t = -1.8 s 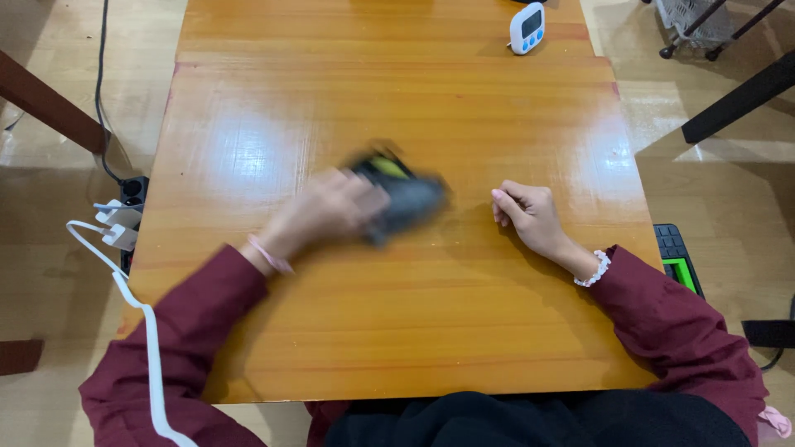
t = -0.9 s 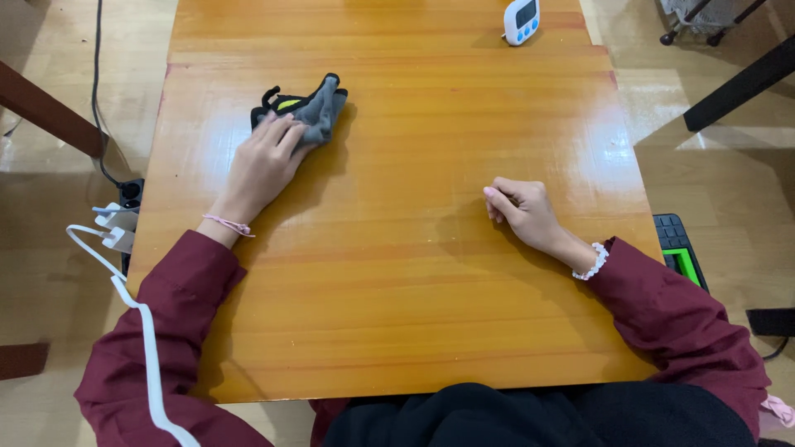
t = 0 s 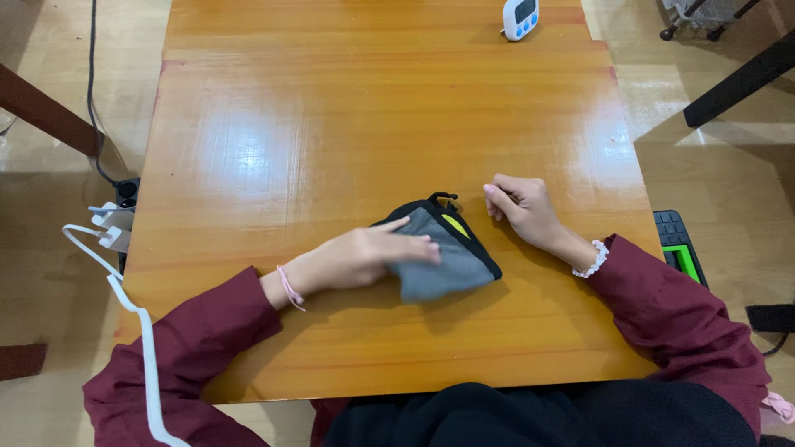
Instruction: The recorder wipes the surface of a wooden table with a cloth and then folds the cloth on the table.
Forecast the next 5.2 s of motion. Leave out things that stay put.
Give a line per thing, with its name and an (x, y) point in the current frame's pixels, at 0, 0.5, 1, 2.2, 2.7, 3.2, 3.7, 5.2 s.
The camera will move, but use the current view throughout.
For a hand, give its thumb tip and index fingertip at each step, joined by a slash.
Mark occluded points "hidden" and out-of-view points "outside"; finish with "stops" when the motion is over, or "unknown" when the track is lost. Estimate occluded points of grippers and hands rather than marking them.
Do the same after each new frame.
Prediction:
gray cloth with black trim: (437, 252) (208, 81) (410, 225) (431, 255) (440, 233) (520, 139) (480, 176) (479, 192)
left hand: (386, 276)/(432, 269) (227, 102)/(221, 68) (384, 275)/(439, 247) (384, 242)/(420, 250) (359, 213)/(402, 207) (363, 213)/(402, 207) (382, 227)/(412, 217) (392, 234)/(422, 259)
right hand: (488, 186)/(493, 206) (486, 188)/(492, 207) (492, 184)/(496, 205) (483, 303)/(446, 234) (480, 235)/(472, 217) (528, 195)/(497, 167) (498, 224)/(451, 182) (499, 217)/(449, 186)

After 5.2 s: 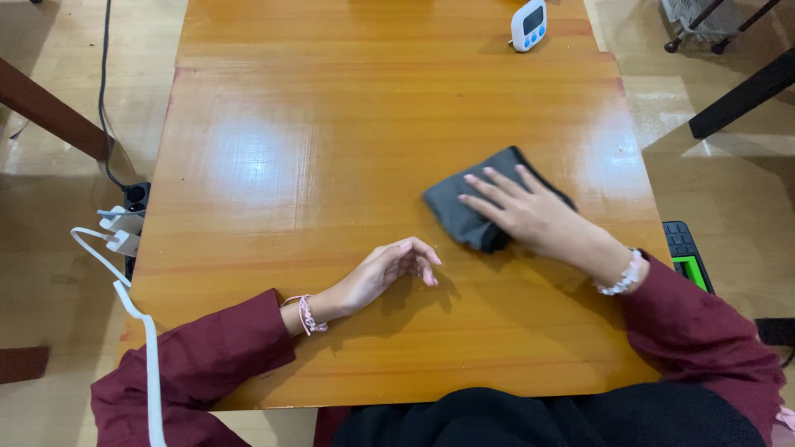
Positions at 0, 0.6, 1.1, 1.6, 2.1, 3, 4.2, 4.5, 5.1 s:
gray cloth with black trim: (492, 199) (503, 102) (302, 206) (471, 87) (584, 78) (567, 132) (593, 281) (586, 213) (567, 66)
left hand: (406, 240)/(435, 265) (410, 250)/(433, 279) (431, 380)/(409, 359) (432, 372)/(410, 356) stops
right hand: (511, 224)/(462, 192) (492, 135)/(483, 87) (322, 224)/(275, 219) (490, 116)/(457, 82) (570, 106)/(567, 65) (563, 162)/(552, 114) (585, 315)/(587, 251) (583, 250)/(573, 193) (560, 91)/(550, 50)

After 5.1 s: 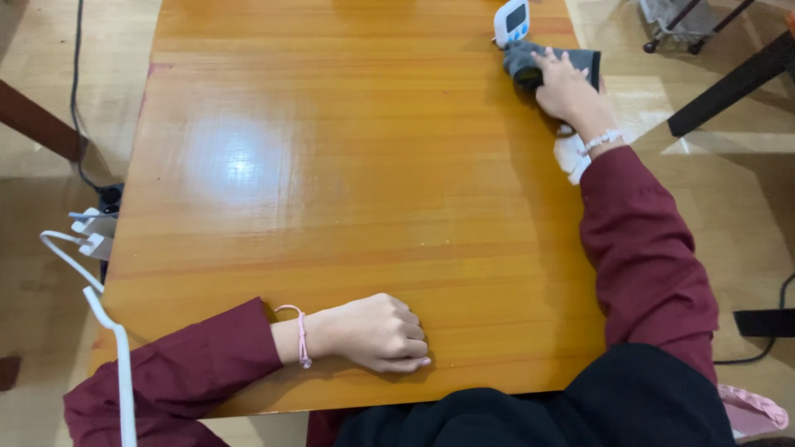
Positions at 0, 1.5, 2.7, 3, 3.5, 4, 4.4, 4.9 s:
gray cloth with black trim: (551, 68) (471, 206) (485, 187) stops
right hand: (546, 92)/(535, 53) (487, 225)/(446, 211) (499, 217)/(458, 185) (500, 217)/(456, 185) (499, 217)/(456, 184) (500, 212)/(455, 183) stops

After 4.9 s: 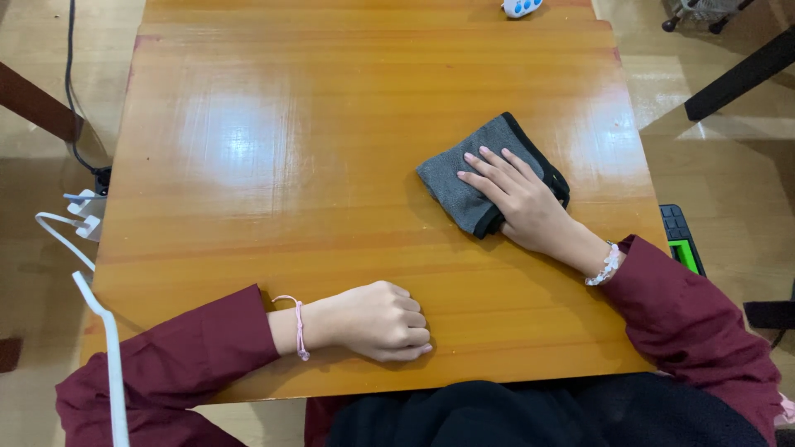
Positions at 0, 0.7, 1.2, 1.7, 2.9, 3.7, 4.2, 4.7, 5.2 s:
gray cloth with black trim: (492, 174) (609, 111) (498, 173) (558, 122) (552, 121) (471, 213) (539, 129) (459, 233) (552, 134)
right hand: (505, 202)/(464, 171) (594, 143)/(587, 104) (519, 199)/(470, 170) (577, 147)/(546, 116) (572, 145)/(538, 117) (482, 226)/(445, 207) (565, 158)/(527, 120) (475, 243)/(439, 229) (568, 156)/(541, 126)

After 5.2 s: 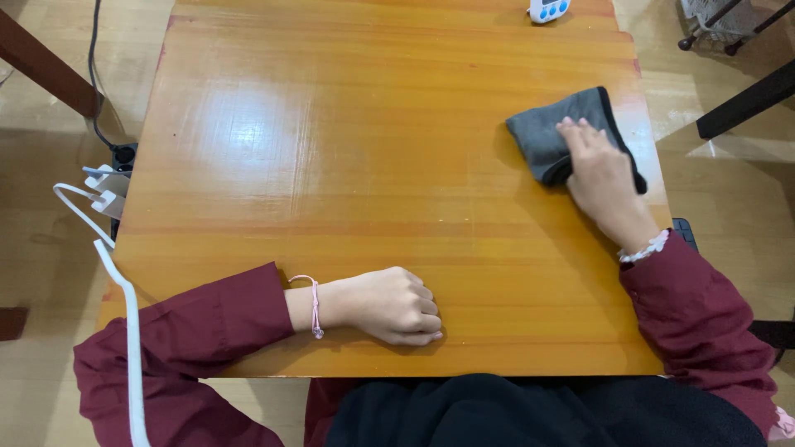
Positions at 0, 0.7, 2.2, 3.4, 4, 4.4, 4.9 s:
gray cloth with black trim: (571, 137) (534, 153) (491, 196) (479, 212) (559, 135) (541, 149) (494, 203)
right hand: (585, 160)/(561, 128) (554, 166)/(524, 149) (512, 209)/(484, 186) (493, 223)/(468, 203) (574, 159)/(555, 130) (557, 174)/(535, 146) (505, 217)/(477, 199)

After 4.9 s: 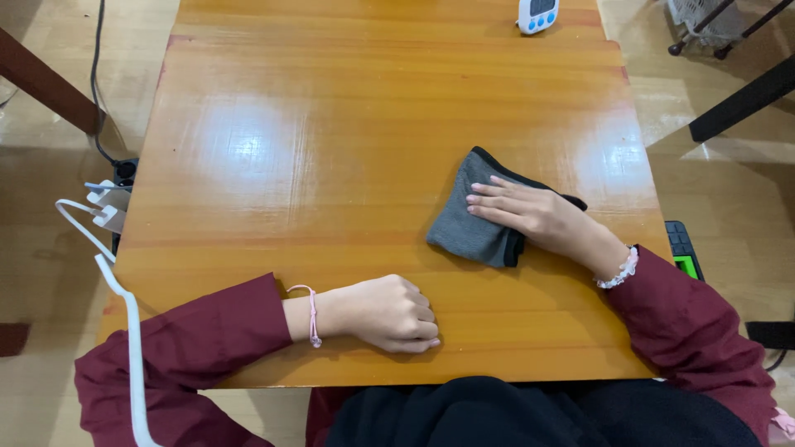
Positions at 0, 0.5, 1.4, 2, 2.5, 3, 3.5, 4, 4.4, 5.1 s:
gray cloth with black trim: (489, 209) (563, 135) (552, 145) (491, 207) (525, 163) (475, 232) (556, 149) (481, 227) (555, 142) (489, 212)
left hand: (435, 346)/(411, 336) (435, 347)/(410, 335) (355, 151)/(349, 130) (337, 138)/(326, 101) stops
right hand: (500, 222)/(473, 206) (576, 159)/(557, 130) (571, 164)/(547, 138) (505, 210)/(473, 201) (544, 186)/(515, 158) (486, 238)/(457, 228) (571, 171)/(549, 141) (494, 231)/(466, 224) (576, 159)/(550, 136) (497, 220)/(470, 210)

